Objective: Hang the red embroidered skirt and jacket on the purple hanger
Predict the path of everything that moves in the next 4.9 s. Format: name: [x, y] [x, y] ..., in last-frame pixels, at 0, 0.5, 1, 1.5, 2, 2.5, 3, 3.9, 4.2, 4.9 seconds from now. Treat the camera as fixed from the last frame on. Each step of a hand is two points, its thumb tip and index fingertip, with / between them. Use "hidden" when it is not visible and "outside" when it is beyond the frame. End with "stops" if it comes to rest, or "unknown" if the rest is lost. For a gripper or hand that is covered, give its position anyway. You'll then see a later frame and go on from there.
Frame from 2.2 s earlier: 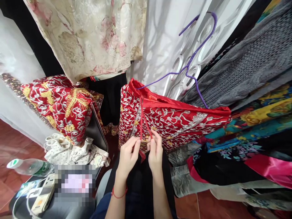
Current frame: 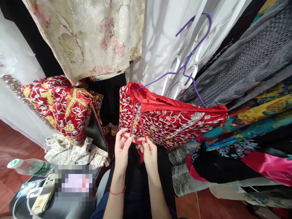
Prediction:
left hand: [131, 137]/[127, 130] [133, 136]/[135, 136] [132, 137]/[139, 138] [133, 137]/[139, 137] [134, 134]/[130, 138] [129, 126]/[129, 125] [126, 142]/[135, 139] [135, 108]/[139, 120] [137, 112]/[136, 119] [137, 98]/[137, 99]
right hand: [142, 141]/[138, 143] [144, 143]/[141, 146] [134, 147]/[133, 150] [133, 145]/[133, 144] [136, 147]/[134, 147] [147, 136]/[144, 135] [143, 119]/[139, 119] [148, 103]/[142, 109] [139, 97]/[136, 104] [157, 89]/[151, 99]

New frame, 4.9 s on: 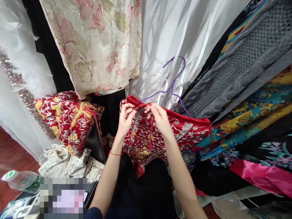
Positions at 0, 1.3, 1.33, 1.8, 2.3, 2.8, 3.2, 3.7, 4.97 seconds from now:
red embroidered skirt: [157, 135] [158, 138] [157, 138] [157, 136] [158, 136] [159, 132] [162, 124] [158, 125] [162, 135]
left hand: [136, 111]/[136, 112] [143, 124]/[142, 124] [143, 124]/[141, 123] [129, 107]/[131, 108] [123, 105]/[124, 101] [130, 99]/[129, 99] [126, 90]/[125, 91] [127, 93]/[127, 95] [118, 118]/[116, 113]
right hand: [151, 105]/[147, 113] [140, 120]/[136, 120] [140, 120]/[136, 121] [151, 112]/[149, 112] [166, 116]/[163, 114] [201, 122]/[198, 120] [210, 108]/[217, 114] [198, 107]/[206, 113] [163, 108]/[164, 106]

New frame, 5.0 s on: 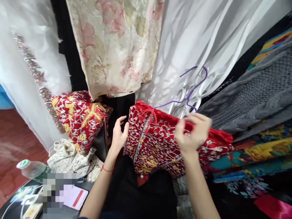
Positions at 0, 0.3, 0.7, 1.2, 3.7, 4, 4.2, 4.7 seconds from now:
red and gold embroidered jacket: [80, 119] [80, 119] [69, 127] [100, 130] [116, 131] [115, 131] stops
right hand: [178, 120]/[179, 117] [87, 137]/[72, 139] [70, 130]/[74, 126] [96, 111]/[97, 111] [135, 103]/[140, 95] [128, 105]/[137, 91] [138, 104]/[142, 94] [129, 109]/[131, 105]

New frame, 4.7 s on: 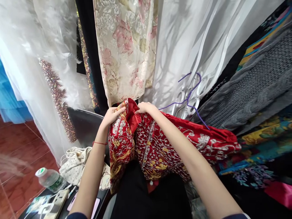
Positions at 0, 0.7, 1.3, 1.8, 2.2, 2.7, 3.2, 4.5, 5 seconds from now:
red embroidered skirt: [180, 146] [180, 146] [180, 146] [180, 146] [180, 146] [180, 146] [180, 146] [181, 153] [179, 154]
red and gold embroidered jacket: [122, 135] [125, 129] [135, 126] [144, 147] [140, 150] [144, 153] [144, 152] [134, 136] [138, 125]
left hand: [126, 109]/[124, 114] [125, 109]/[122, 115] [142, 112]/[132, 119] [163, 109]/[161, 107] [165, 106]/[164, 111] [171, 113]/[170, 117] [172, 111]/[172, 115] [133, 105]/[129, 105] [136, 110]/[137, 110]
right hand: [135, 114]/[137, 111] [140, 92]/[136, 89] [161, 81]/[156, 79] [173, 102]/[169, 103] [193, 114]/[193, 122] [189, 122]/[184, 121] [191, 124]/[189, 122] [198, 123]/[191, 121] [219, 125]/[220, 127]

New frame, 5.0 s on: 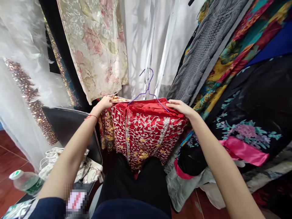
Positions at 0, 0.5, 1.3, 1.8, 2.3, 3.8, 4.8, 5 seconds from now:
red embroidered skirt: [147, 134] [144, 135] [145, 134] [146, 137] [146, 136] [151, 136] [162, 143] [161, 143]
red and gold embroidered jacket: [112, 116] [110, 112] [107, 121] [102, 122] [106, 126] [122, 126] [133, 124] [134, 123]
left hand: [112, 104]/[113, 105] [102, 94]/[101, 97] [99, 106]/[101, 105] [97, 113]/[95, 108] [97, 135]/[100, 129] [136, 106]/[136, 109] [160, 121]/[161, 118] [164, 132]/[169, 123]
right hand: [166, 105]/[169, 108] [167, 103]/[168, 106] [166, 110]/[162, 108] [167, 112]/[164, 110] [166, 111]/[162, 110] [166, 111]/[163, 111] [187, 128]/[187, 134] [187, 129]/[184, 136]

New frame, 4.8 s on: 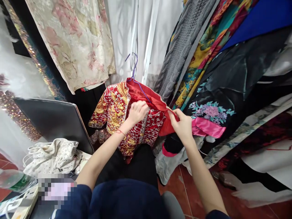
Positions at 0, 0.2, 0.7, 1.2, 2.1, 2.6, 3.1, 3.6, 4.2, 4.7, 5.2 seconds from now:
red embroidered skirt: [147, 127] [146, 127] [122, 139] stops
red and gold embroidered jacket: [121, 113] [121, 111] [125, 115] [132, 114] [129, 116] [128, 112] [128, 115] [131, 115] [133, 114] stops
left hand: [146, 108]/[148, 106] [150, 118]/[155, 110] [143, 115]/[149, 107] [136, 117]/[137, 118] [114, 93]/[110, 87] [110, 86]/[107, 93] [109, 110]/[106, 108] [120, 132]/[122, 133] [128, 147]/[128, 147] [128, 148]/[128, 148] [129, 150]/[129, 147]
right hand: [169, 112]/[169, 117] [169, 113]/[167, 119] [149, 122]/[146, 120] [157, 101]/[157, 107] [149, 103]/[155, 96] [149, 91]/[152, 95] [142, 118]/[143, 116] [136, 137]/[135, 137] [133, 148]/[134, 147] [132, 152]/[133, 148] [132, 151]/[133, 149]

